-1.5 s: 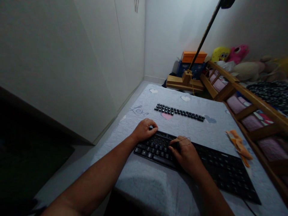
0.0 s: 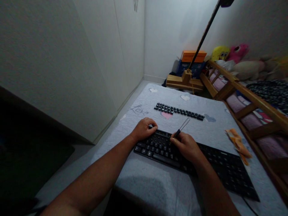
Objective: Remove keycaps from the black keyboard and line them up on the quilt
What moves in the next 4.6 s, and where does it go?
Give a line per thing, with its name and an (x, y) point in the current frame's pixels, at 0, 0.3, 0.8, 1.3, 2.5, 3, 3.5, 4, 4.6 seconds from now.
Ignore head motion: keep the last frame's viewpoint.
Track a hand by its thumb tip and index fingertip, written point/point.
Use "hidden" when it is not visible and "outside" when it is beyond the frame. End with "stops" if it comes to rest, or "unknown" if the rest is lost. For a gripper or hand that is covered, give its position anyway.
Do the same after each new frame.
keycap puller with black handle and wire loops: (179, 131) (180, 132) (183, 137) (183, 142) (177, 142) hidden hidden hidden hidden
black keycap: (171, 140) (171, 141) (167, 139) (168, 138) (167, 136) (178, 114) (176, 112) stops
left hand: (156, 128)/(157, 129) (156, 128)/(157, 129) (166, 145)/(167, 136) (166, 141)/(167, 138) (167, 140)/(168, 137) (155, 122)/(156, 121) (155, 124)/(156, 123) (155, 124)/(156, 125) (155, 125)/(156, 126)
right hand: (171, 139)/(170, 141) (172, 139)/(171, 141) (171, 139)/(170, 139) (170, 142)/(168, 139) (170, 140)/(167, 137) (179, 116)/(178, 114) (177, 115)/(175, 114) stops

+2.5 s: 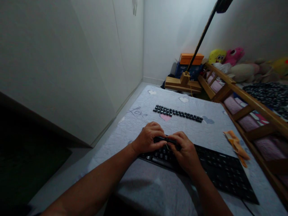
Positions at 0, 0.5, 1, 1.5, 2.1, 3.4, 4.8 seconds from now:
keycap puller with black handle and wire loops: (176, 145) hidden hidden hidden hidden (188, 152) (186, 153)
black keycap: (166, 139) (177, 116) stops
left hand: (166, 143)/(167, 140) (154, 125)/(155, 123) (154, 126)/(155, 125) (154, 127)/(155, 127) (154, 127)/(155, 128) stops
right hand: (170, 143)/(166, 140) (178, 118)/(177, 116) (176, 117)/(174, 116) (175, 117)/(174, 115) (175, 117)/(174, 115) (179, 150)/(179, 150) (180, 151)/(180, 154)

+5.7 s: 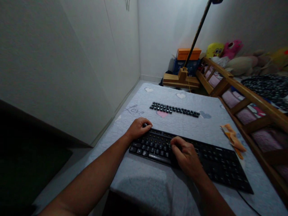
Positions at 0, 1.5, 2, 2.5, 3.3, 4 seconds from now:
keycap puller with black handle and wire loops: (180, 147) (180, 146) (180, 145) (180, 137) (179, 134) (185, 133)
right hand: (173, 145)/(171, 148) (173, 147)/(172, 145) (172, 145)/(171, 145) (171, 142)/(170, 142) (170, 141)/(169, 142) (173, 139)/(172, 141)

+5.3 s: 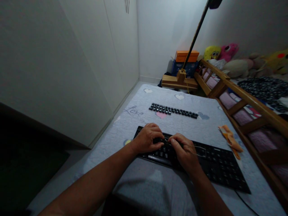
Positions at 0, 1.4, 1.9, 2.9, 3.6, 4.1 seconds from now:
black keycap: (166, 141) (175, 115) stops
left hand: (162, 144)/(164, 141) (148, 122)/(149, 121) (149, 124)/(151, 123) stops
right hand: (172, 139)/(169, 145) (177, 116)/(176, 115) (174, 115)/(173, 114) (174, 115)/(173, 114) (176, 115)/(174, 113) (177, 113)/(173, 111)

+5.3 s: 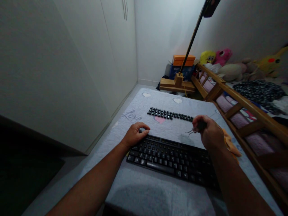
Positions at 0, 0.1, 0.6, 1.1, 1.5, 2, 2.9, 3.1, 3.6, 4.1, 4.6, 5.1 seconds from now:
keycap puller with black handle and wire loops: (198, 127) (200, 135) (190, 158) (187, 161) (185, 159) (186, 160) (185, 156) (185, 156) (185, 154) (184, 150) (180, 142) (180, 139)
right hand: (202, 117)/(192, 123) (201, 125)/(192, 132) (179, 155)/(179, 153) (177, 157)/(177, 158) (176, 156)/(176, 158) (180, 158)/(178, 161) (176, 154)/(176, 155) (176, 156)/(175, 155) (175, 154)/(175, 155) (175, 152)/(174, 152) (174, 149)/(173, 150) (174, 147)/(173, 149)

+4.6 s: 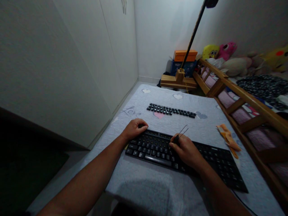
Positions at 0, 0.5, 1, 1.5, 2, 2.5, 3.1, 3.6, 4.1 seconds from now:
keycap puller with black handle and wire loops: (178, 136) (178, 134) (180, 134) (184, 135) (186, 141) (187, 147) (182, 142) (178, 146) (179, 139)
black keycap: hidden (171, 144) (171, 143) (172, 142) (170, 144) (169, 143) (170, 140) (167, 141) (169, 136)
left hand: (147, 127)/(147, 128) (147, 127)/(147, 127) (147, 128)/(148, 127) (158, 139)/(160, 134) (169, 147)/(169, 143) (168, 147)/(169, 142) (168, 143)/(169, 138) (168, 145)/(169, 140) (166, 142)/(167, 133)
right hand: (172, 143)/(171, 144) (171, 142)/(171, 143) (172, 141)/(171, 143) (173, 140)/(173, 142) (173, 143)/(172, 143) (175, 142)/(173, 146) (181, 141)/(175, 140) (171, 144)/(168, 139) (173, 137)/(170, 135)

